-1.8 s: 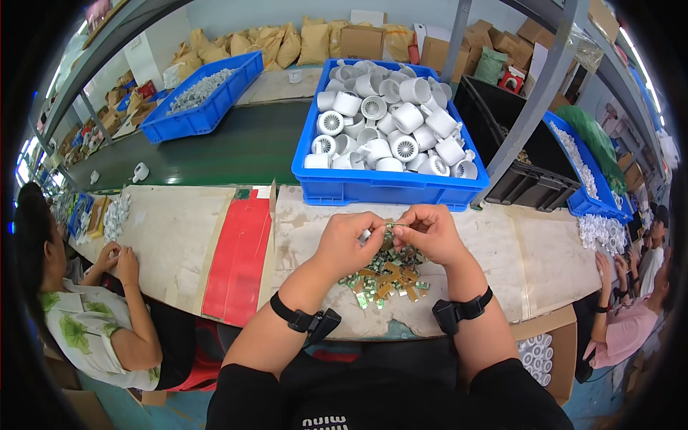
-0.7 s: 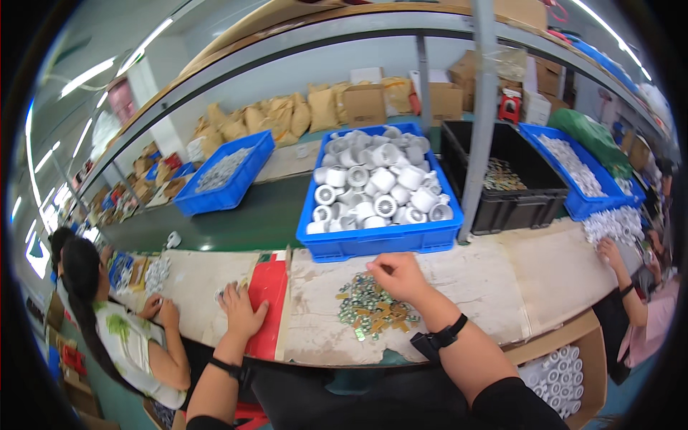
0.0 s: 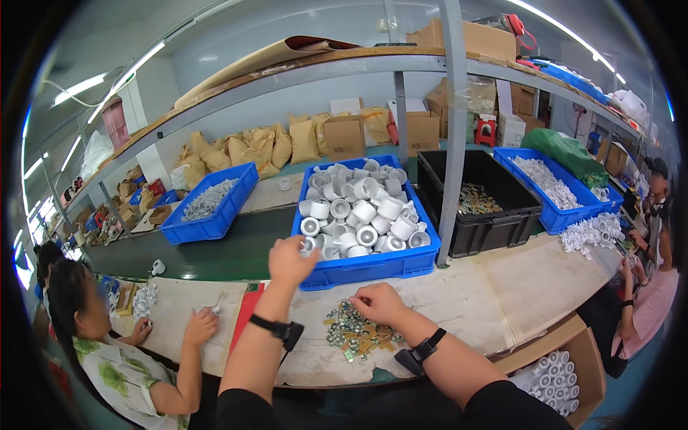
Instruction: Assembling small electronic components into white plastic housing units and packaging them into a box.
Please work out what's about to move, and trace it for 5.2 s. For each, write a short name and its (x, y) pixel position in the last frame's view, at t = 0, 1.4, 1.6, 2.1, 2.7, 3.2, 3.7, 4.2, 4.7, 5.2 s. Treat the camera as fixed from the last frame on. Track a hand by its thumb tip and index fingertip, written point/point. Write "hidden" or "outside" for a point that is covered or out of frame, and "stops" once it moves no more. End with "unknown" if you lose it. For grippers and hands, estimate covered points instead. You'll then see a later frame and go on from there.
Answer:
white plastic housing: (307, 246) (359, 292) (368, 289) (347, 280) (337, 274) (334, 271) (338, 274) (346, 276) (352, 279) (352, 282)
pair of white plastic housings: hidden hidden hidden hidden hidden (494, 390) (493, 387) (496, 386) (520, 376) (341, 219)
left hand: (312, 249)/(302, 245) (360, 294)/(351, 272) (371, 311)/(362, 277) (354, 294)/(343, 266) (348, 284)/(340, 265) (345, 281)/(336, 263) (349, 286)/(341, 267) (352, 290)/(345, 268) (361, 294)/(347, 273) (360, 296)/(349, 273)
right hand: (350, 302)/(358, 304) (372, 273)/(372, 269) (379, 268)/(374, 271) (385, 273)/(383, 269) (549, 377)/(557, 371) (490, 405)/(510, 381) (480, 394)/(503, 374) (478, 396)/(494, 380) (506, 387)/(527, 368) (333, 255)/(334, 218)

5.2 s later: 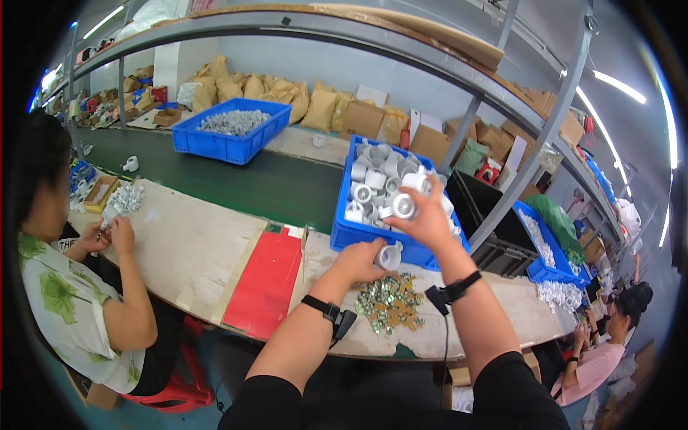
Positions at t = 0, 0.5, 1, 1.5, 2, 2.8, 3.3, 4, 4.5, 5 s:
white plastic housing: (388, 257) (389, 258) (388, 260) (390, 255) (376, 257) (380, 258) (384, 262) (376, 255) (370, 254) (370, 259)
white plastic housing: hidden hidden hidden hidden (453, 416) (458, 422) (509, 358) (416, 194) hidden hidden
left hand: (389, 272)/(383, 248) (386, 274)/(382, 252) (384, 277)/(380, 254) (372, 271)/(370, 248) (374, 273)/(374, 251) (377, 274)/(377, 252) (380, 279)/(372, 258) (373, 272)/(366, 253) (368, 270)/(362, 251) (366, 275)/(360, 256)
right hand: (391, 226)/(404, 193) (489, 303)/(494, 296) (477, 395)/(491, 394) (439, 410)/(449, 404) (443, 418)/(454, 415) outside/(460, 417) (510, 380)/(501, 359) (409, 215)/(411, 188) (499, 291)/(499, 277) (465, 413)/(491, 406)

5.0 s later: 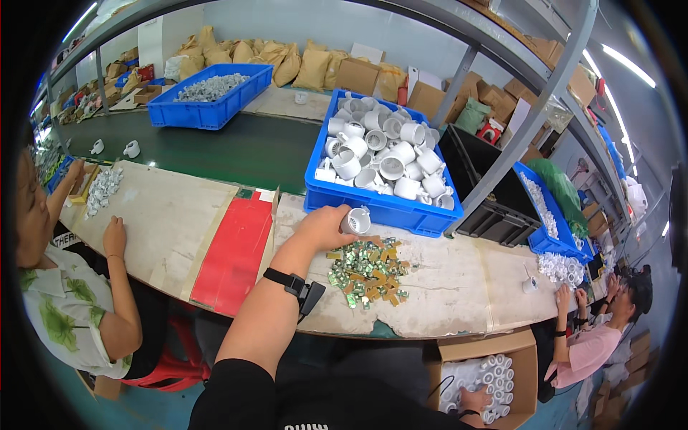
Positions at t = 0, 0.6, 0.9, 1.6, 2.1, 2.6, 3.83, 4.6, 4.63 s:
white plastic housing: (357, 221) (363, 222) (364, 223) (370, 219) (367, 222) (367, 223) (377, 228) (382, 230) (384, 231)
white plastic housing: hidden hidden hidden (466, 186) (410, 163) (370, 160) stops
white plastic housing with wire: (529, 285) (529, 285) (529, 285) (529, 285) (529, 285) (529, 285) (434, 235) hidden hidden
left hand: (352, 240)/(346, 218) (361, 240)/(355, 218) (360, 241)/(355, 219) (368, 236)/(362, 213) (365, 240)/(359, 217) (364, 242)/(363, 210) (381, 246)/(383, 214) stops
right hand: (460, 390)/(487, 384) (456, 392)/(470, 393) (472, 386)/(479, 386) (437, 202)/(446, 195) (399, 169)/(407, 154) (380, 236)/(388, 211) (424, 249)/(435, 220) (393, 238)/(393, 212) (394, 236)/(394, 212)

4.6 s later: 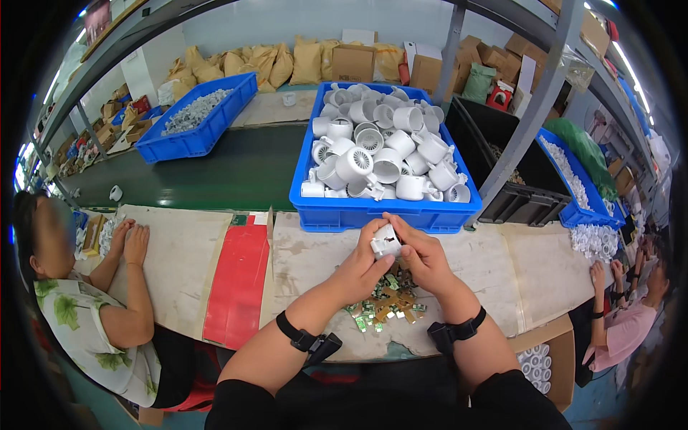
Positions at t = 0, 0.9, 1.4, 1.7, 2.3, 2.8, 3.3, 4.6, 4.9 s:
white plastic housing: (385, 243) (378, 270) (375, 261) (372, 255) (373, 257) (370, 256) (370, 261) (202, 262) (183, 267)
small green circuit board: hidden (404, 248) (402, 234) (393, 241) (392, 245) (391, 246) (391, 250) hidden hidden
left hand: (390, 259)/(387, 224) (373, 231)/(382, 228) (385, 245)/(384, 244) (383, 246)/(383, 245) (382, 250)/(381, 247) (380, 249)/(379, 246) (381, 252)/(380, 251) (236, 271)/(220, 252) (230, 262)/(203, 240)
right hand: (397, 247)/(393, 220) (413, 250)/(411, 244) (403, 238)/(405, 219) (395, 244)/(395, 234) (396, 245)/(395, 242) (396, 246)/(393, 247) (395, 250)/(392, 251) (388, 254)/(389, 248) (380, 256)/(379, 253)

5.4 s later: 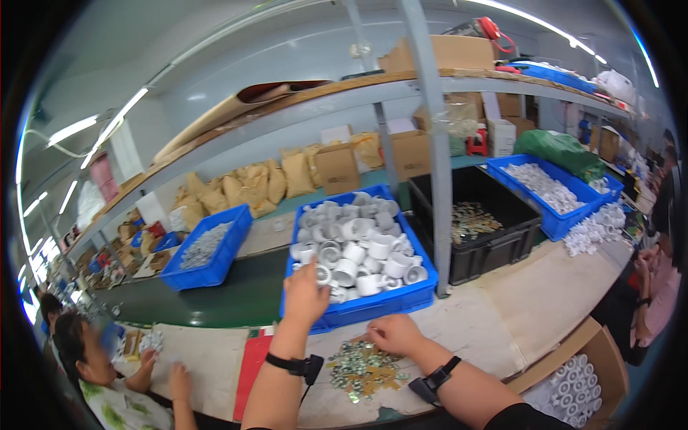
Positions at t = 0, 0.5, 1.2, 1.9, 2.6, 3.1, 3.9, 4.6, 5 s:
white plastic housing: (319, 275) (345, 329) (343, 326) (341, 331) (345, 330) stops
left hand: (326, 287)/(313, 255) (353, 336)/(341, 311) (353, 331)/(346, 312) (353, 333)/(348, 320) (357, 333)/(351, 320) (355, 330)/(348, 319) (358, 333)/(351, 322) stops
right hand: (372, 331)/(373, 330) (368, 339)/(370, 334) (373, 331)/(374, 328) (386, 382)/(384, 377) outside (416, 385)/(426, 388) (417, 386)/(425, 388) unknown

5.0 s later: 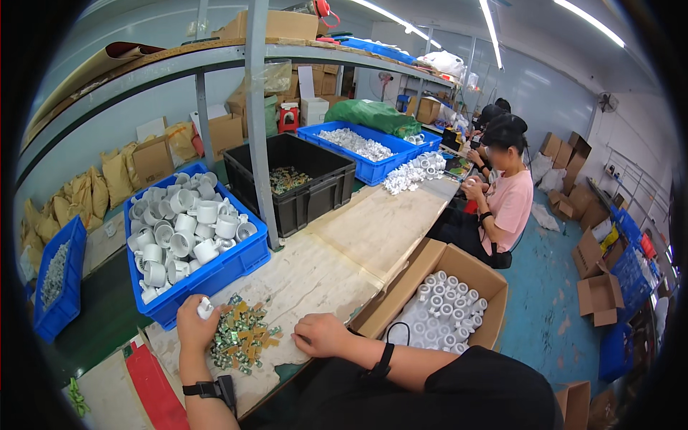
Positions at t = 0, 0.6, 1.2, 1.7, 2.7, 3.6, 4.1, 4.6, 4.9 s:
white plastic housing: (204, 309) (204, 309) (202, 307) (203, 308) (219, 309) (216, 297) (221, 298) (223, 317) (215, 320)
white plastic housing with wire: hidden hidden hidden (406, 206) (379, 201) hidden hidden hidden hidden
left hand: (217, 310)/(206, 303) (218, 311)/(206, 304) (213, 308)/(202, 299) (215, 309)/(203, 300) (229, 314)/(216, 306) (227, 306)/(211, 284) (236, 305)/(216, 283) (209, 300)/(208, 287) (186, 299)/(195, 297)

